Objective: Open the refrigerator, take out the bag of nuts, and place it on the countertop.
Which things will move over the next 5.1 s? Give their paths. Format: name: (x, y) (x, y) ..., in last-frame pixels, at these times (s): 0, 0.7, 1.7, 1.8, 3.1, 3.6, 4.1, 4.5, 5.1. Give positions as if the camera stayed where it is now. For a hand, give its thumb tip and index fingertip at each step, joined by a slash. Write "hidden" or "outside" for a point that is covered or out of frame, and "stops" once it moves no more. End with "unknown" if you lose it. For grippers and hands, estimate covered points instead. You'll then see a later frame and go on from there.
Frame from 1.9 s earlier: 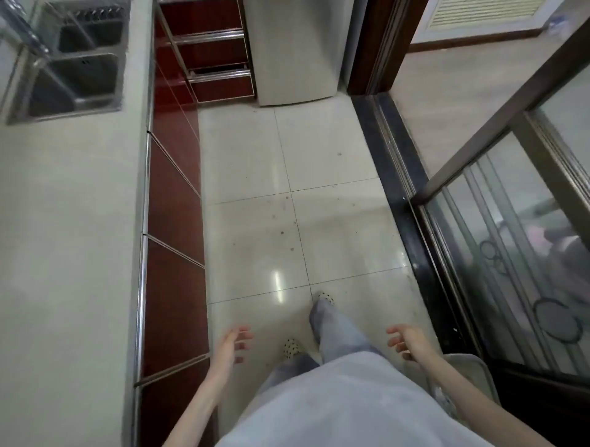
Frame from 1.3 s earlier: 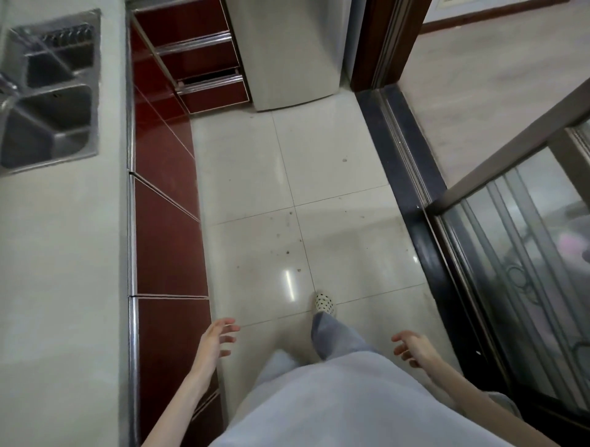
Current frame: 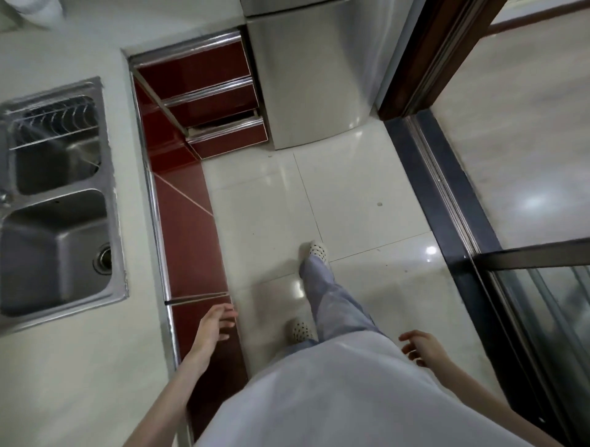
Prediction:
stainless steel upper refrigerator door: (281, 5) (281, 5) (281, 5) (281, 5) outside outside outside outside outside
left hand: (223, 310)/(234, 308) (222, 239)/(228, 238) outside outside outside unknown
right hand: (413, 344)/(401, 345) (365, 165)/(353, 170) outside outside outside outside outside outside (493, 5)/outside

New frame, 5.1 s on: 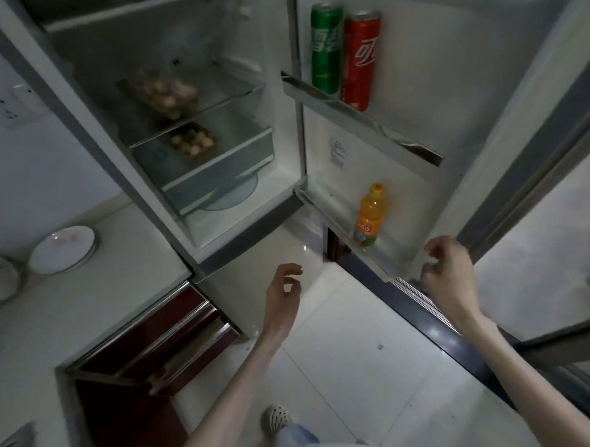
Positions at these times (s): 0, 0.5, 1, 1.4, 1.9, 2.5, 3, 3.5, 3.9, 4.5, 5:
left hand: (296, 287)/(303, 270) (190, 336)/(198, 331) (172, 371)/(182, 368) (171, 320)/(181, 319) (184, 239)/(195, 238) (157, 125)/(168, 123) (102, 18)/(108, 9) outside (99, 8)/outside (104, 16)/outside (121, 41)/(119, 9)
right hand: (435, 270)/(426, 253) (325, 323)/(313, 324) (340, 355)/(331, 360) (299, 281)/(290, 284) (247, 203)/(240, 206) (211, 107)/(194, 99) (194, 4)/outside outside outside outside outside

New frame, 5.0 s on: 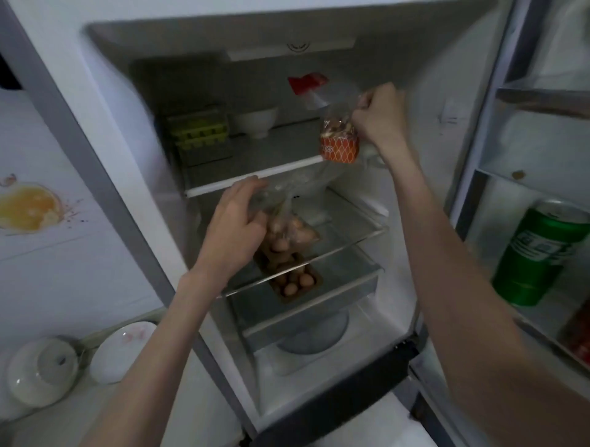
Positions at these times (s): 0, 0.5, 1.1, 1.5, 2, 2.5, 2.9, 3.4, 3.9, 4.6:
stainless steel upper refrigerator door: (539, 221) (539, 221) (539, 221) outside (564, 347) (424, 363) (361, 305) (333, 268) stops
clear and red plastic bag of nuts: (337, 129) (381, 318) outside outside outside outside outside outside outside outside
left hand: (259, 212)/(266, 180) (307, 355)/(330, 343) unknown
right hand: (362, 113)/(355, 119) (418, 321)/(414, 333) outside outside outside outside outside outside outside outside

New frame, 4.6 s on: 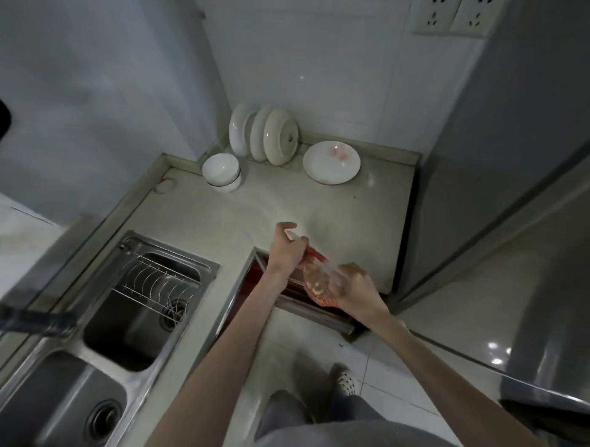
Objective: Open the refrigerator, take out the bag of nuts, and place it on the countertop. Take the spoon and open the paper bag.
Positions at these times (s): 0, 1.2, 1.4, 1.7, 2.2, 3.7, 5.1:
clear and red plastic bag of nuts: (321, 278) (349, 239) (349, 239) hidden hidden hidden hidden
left hand: (302, 244)/(296, 230) (191, 283)/(200, 281) (150, 328)/(161, 322) (108, 420)/(118, 406) outside outside unknown
right hand: (333, 282)/(335, 279) (304, 285)/(305, 294) (260, 298)/(250, 308) (192, 308)/(181, 319) (224, 344)/(225, 358) outside unknown

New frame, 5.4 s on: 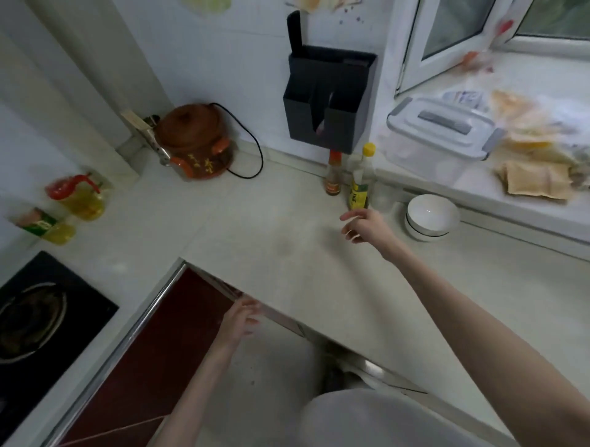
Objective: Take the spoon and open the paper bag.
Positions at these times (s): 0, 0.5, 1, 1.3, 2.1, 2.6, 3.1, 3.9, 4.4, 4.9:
white ceramic spoon with red pattern: hidden hidden hidden (315, 127) (312, 116) (335, 149) (415, 313) (585, 354) outside outside
stack of brown paper bags: (537, 180) (537, 180) (537, 180) (537, 180) (537, 180) (537, 180) (537, 180) (537, 180) (551, 182) (549, 191)
left hand: (252, 312)/(258, 304) (249, 256)/(255, 248) (251, 219)/(258, 215) (250, 221)/(258, 216) (256, 221)/(263, 219) (281, 227)/(290, 224) (335, 293)/(347, 298) (524, 221)/(530, 206) (560, 199)/(540, 162) (554, 208)/(553, 169)
right hand: (354, 229)/(342, 222) (324, 123)/(317, 112) (318, 113)/(323, 106) (315, 125)/(325, 117) (315, 105)/(319, 103) (349, 152)/(348, 160) (418, 334)/(407, 336) (587, 379)/(560, 372) outside outside

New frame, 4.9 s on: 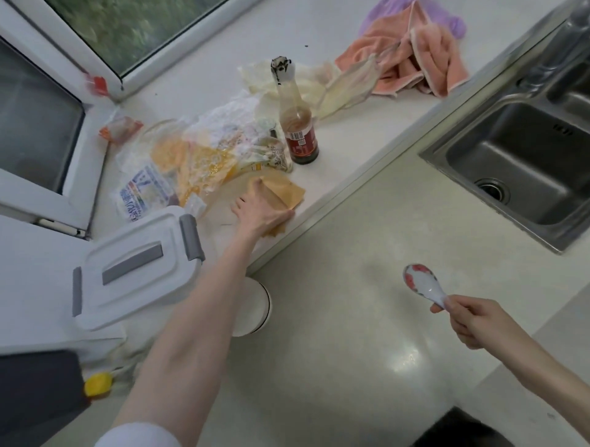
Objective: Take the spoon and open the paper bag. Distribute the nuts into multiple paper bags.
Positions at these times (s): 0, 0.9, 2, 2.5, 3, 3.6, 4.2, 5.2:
white ceramic spoon with red pattern: (426, 285) outside outside outside outside outside outside outside
stack of brown paper bags: (279, 197) outside outside outside outside outside stops
left hand: (295, 211)/(261, 181) outside/(571, 237) outside outside outside outside outside outside
right hand: (445, 301)/(434, 315) outside outside outside outside outside outside outside

